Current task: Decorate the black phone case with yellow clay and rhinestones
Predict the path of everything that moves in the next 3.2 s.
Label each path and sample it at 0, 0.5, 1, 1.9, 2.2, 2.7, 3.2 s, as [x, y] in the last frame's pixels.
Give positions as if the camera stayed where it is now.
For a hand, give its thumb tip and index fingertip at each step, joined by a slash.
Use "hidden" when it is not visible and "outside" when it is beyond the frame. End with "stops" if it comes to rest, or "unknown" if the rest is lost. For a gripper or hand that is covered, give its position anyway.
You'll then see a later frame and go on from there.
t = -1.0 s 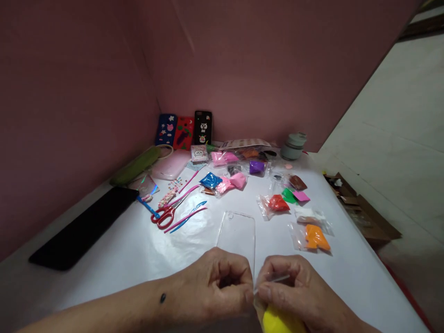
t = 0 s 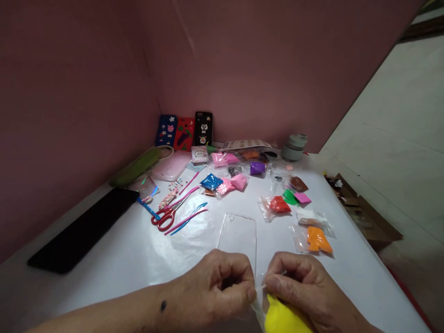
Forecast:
bag of yellow clay: [283, 316] [282, 314] [281, 303] [273, 308] [273, 294] [274, 286] [273, 282]
left hand: [255, 295]/[244, 303] [255, 281]/[237, 288] [253, 271]/[237, 280] [248, 283]/[240, 289] [250, 276]/[242, 289] [253, 268]/[240, 280] [251, 263]/[237, 276]
right hand: [263, 282]/[273, 295] [270, 264]/[277, 278] [268, 262]/[257, 268] [267, 307]/[255, 293] [266, 294]/[257, 279] [270, 291]/[256, 266] [271, 292]/[260, 271]

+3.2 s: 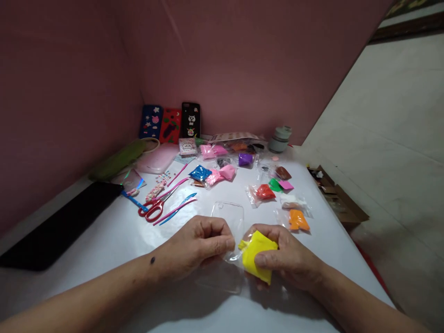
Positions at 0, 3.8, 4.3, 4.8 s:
bag of yellow clay: [257, 255] hidden hidden [271, 268]

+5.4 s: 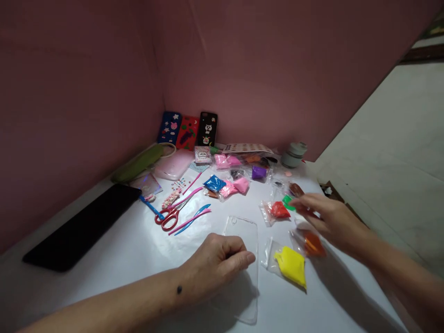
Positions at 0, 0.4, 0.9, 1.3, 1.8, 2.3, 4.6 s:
bag of green clay: [288, 203] [288, 203] [273, 176] [262, 236] [253, 268] [253, 281] outside
left hand: [253, 256]/[237, 272] [252, 258]/[238, 272] [251, 256]/[235, 270] [252, 243]/[243, 221] [256, 259]/[253, 264] [253, 242]/[256, 255] outside
right hand: [299, 210]/[289, 210] [270, 192]/[270, 191] [291, 165]/[286, 172] [283, 211]/[285, 217] [271, 248]/[275, 249] [272, 244]/[278, 258] unknown

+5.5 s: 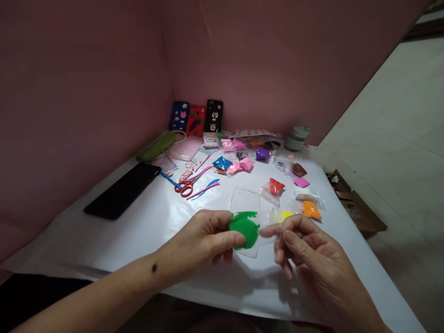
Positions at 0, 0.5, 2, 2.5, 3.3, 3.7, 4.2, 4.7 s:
bag of green clay: [246, 230] [273, 263] [283, 216] [272, 214] [266, 217] [263, 218] [268, 223] [267, 229]
left hand: [248, 238]/[239, 248] [267, 270]/[278, 262] [253, 226]/[261, 235] [260, 212]/[262, 218] [251, 208]/[258, 216] [256, 215]/[254, 215] [255, 220]/[265, 211] [256, 231]/[264, 218]
right hand: [285, 230]/[283, 234] [252, 294]/[241, 234] [287, 207]/[270, 209] [276, 212]/[270, 199] [268, 220]/[265, 205] [266, 220]/[263, 208] [269, 207]/[268, 208] [268, 208]/[271, 225]

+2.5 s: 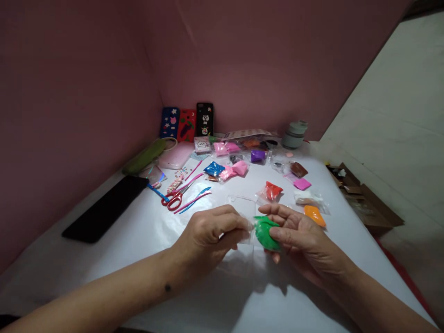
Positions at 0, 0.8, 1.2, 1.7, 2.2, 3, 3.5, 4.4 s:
bag of green clay: [264, 232] [257, 235] [254, 237] [259, 245] [259, 250] [257, 252] [258, 249] [261, 258]
left hand: [249, 231]/[252, 236] [240, 225]/[248, 233] [245, 234]/[244, 234] [244, 240]/[255, 229] [245, 254]/[255, 237] [237, 240]/[263, 237] [243, 240]/[264, 231] [252, 262]/[269, 239]
right hand: [268, 230]/[262, 211] [259, 239]/[256, 219] [256, 240]/[255, 223] [260, 224]/[260, 224] [259, 223]/[265, 244] [257, 230]/[247, 232] [255, 229]/[241, 234] [254, 230]/[242, 242]

